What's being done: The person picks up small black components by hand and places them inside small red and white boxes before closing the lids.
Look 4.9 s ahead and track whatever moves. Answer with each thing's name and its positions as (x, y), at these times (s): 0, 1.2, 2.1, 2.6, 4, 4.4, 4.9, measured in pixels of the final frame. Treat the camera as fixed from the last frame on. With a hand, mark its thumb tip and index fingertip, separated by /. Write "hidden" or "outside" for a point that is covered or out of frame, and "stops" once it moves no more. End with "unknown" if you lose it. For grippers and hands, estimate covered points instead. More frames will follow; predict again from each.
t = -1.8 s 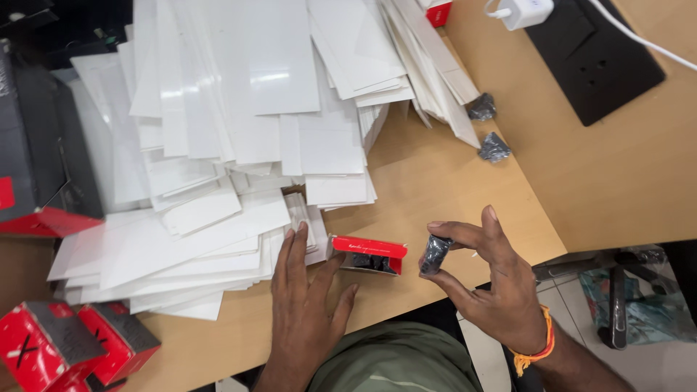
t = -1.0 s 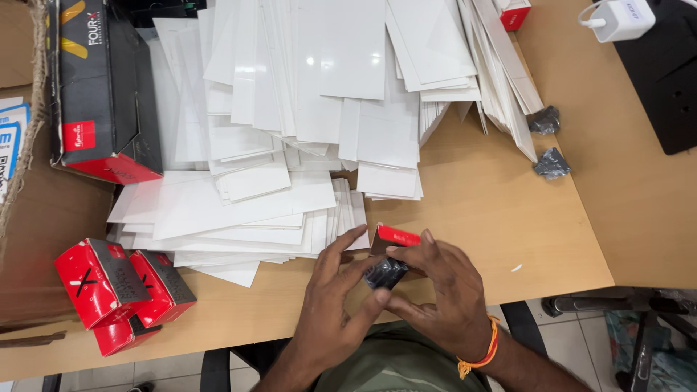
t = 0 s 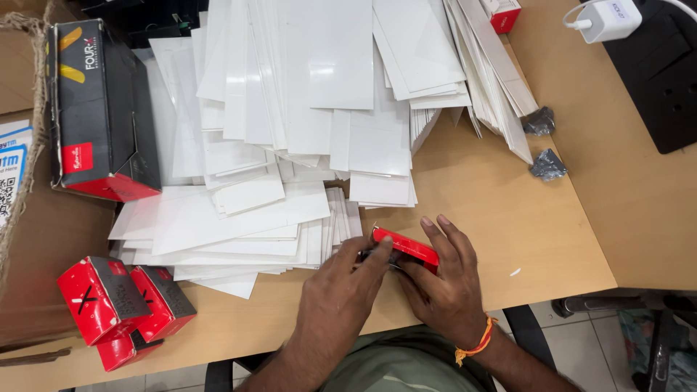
small red box with black X: (404, 250) (409, 250) (408, 244) (416, 246) (430, 234) (423, 239) (423, 239)
left hand: (381, 272)/(386, 239) (377, 256)/(381, 218) (388, 255)/(393, 221) (389, 251)/(389, 214) (413, 250)/(413, 206) (404, 247)/(401, 204) (389, 244)/(404, 201)
right hand: (399, 272)/(402, 259) (403, 275)/(401, 253) (398, 277)/(399, 254) (401, 278)/(402, 253) (409, 269)/(425, 227) (413, 271)/(413, 241) (415, 272)/(415, 239)

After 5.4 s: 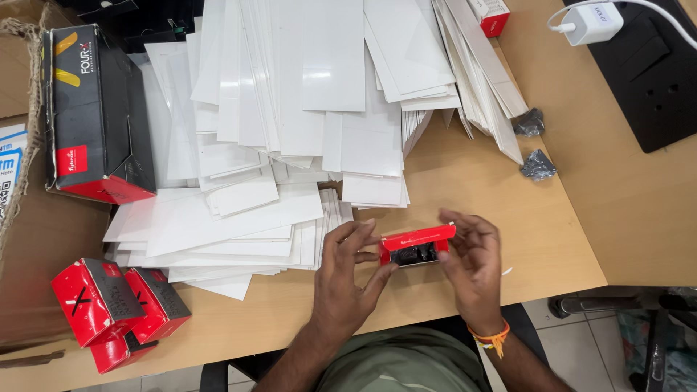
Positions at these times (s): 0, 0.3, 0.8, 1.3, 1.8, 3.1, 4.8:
small red box with black X: (416, 246) (420, 244) (413, 248) (414, 247) (416, 245) (112, 224) (112, 224)
small red and white box: (490, 15) (490, 15) (490, 15) (490, 15) (490, 15) (490, 15) outside
left hand: (393, 264)/(370, 220) (391, 263)/(391, 241) (397, 267)/(396, 246) (395, 269)/(403, 252) (391, 276)/(404, 259) (288, 316)/(273, 306) (414, 292)/(414, 291)
right hand: (442, 254)/(463, 215) (431, 257)/(449, 213) (425, 270)/(441, 208) (426, 268)/(439, 219) (434, 292)/(472, 247) (423, 264)/(421, 256) outside

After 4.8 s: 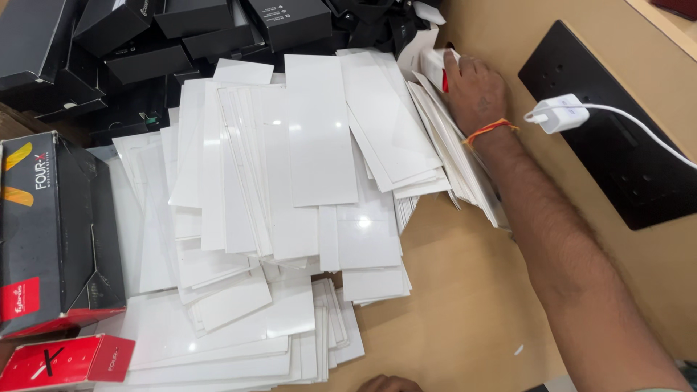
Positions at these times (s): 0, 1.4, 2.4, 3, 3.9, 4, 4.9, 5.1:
small red and white box: (439, 69) (417, 391) outside outside outside outside outside outside
small wrapped black component: (531, 254) (531, 254) (531, 254) (530, 261) (432, 379) (438, 373) (409, 377) (403, 381)
left hand: outside outside/(385, 357) outside/(394, 374) outside/(400, 370) outside/(397, 366) outside/(400, 373) outside/(397, 366) outside/(392, 369)
right hand: (456, 82)/(452, 49) outside/(418, 336) (436, 390)/(426, 326) (533, 272)/(531, 244) outside/(434, 354) (425, 391)/(441, 350) (423, 386)/(439, 320) (437, 377)/(440, 333)

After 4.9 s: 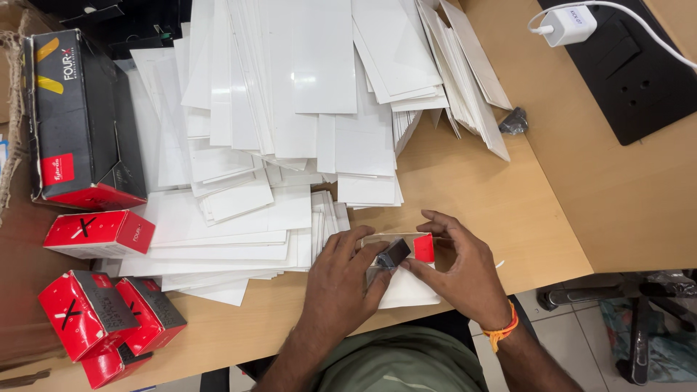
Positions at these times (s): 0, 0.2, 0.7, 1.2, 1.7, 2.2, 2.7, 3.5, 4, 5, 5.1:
small wrapped black component: (392, 255) (386, 257) (410, 257) (409, 245) (407, 242) (409, 240) (408, 242) (411, 248) stops
small wrapped black component: (513, 122) (513, 122) (513, 122) (513, 122) (513, 122) (513, 122) (513, 122) (519, 153) (524, 177) (378, 249) (378, 249)
left hand: (387, 274)/(382, 244) (383, 274)/(377, 247) (392, 263)/(402, 244) (397, 247)/(390, 235) (400, 250)/(392, 239) (403, 250)/(395, 234) (404, 233)/(397, 235) (411, 241)/(395, 241) (390, 257)/(394, 245) (377, 265)/(382, 231) (377, 263)/(382, 230)
right hand: (404, 263)/(425, 213) (418, 258)/(425, 225) (434, 250)/(424, 220) (430, 244)/(426, 217) (426, 244)/(419, 219) (423, 250)/(416, 219) (421, 251)/(415, 219) (512, 133)/(500, 100) (519, 189)/(534, 157) (410, 269)/(413, 236) (424, 266)/(431, 229)

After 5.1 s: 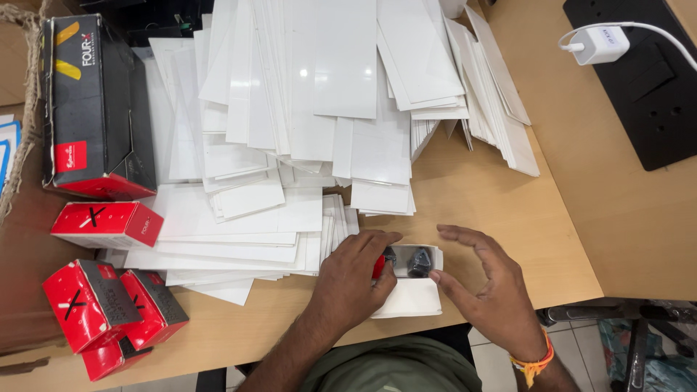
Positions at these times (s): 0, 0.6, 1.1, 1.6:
small red and white box: (407, 275) (403, 272) (402, 256) (402, 264)
left hand: (387, 271)/(394, 238) (397, 313)/(380, 268) (384, 270)/(376, 227) (388, 285)/(394, 258)
right hand: (435, 278)/(444, 241) (420, 275)/(420, 251) (421, 279)/(425, 239) (420, 283)/(438, 223)

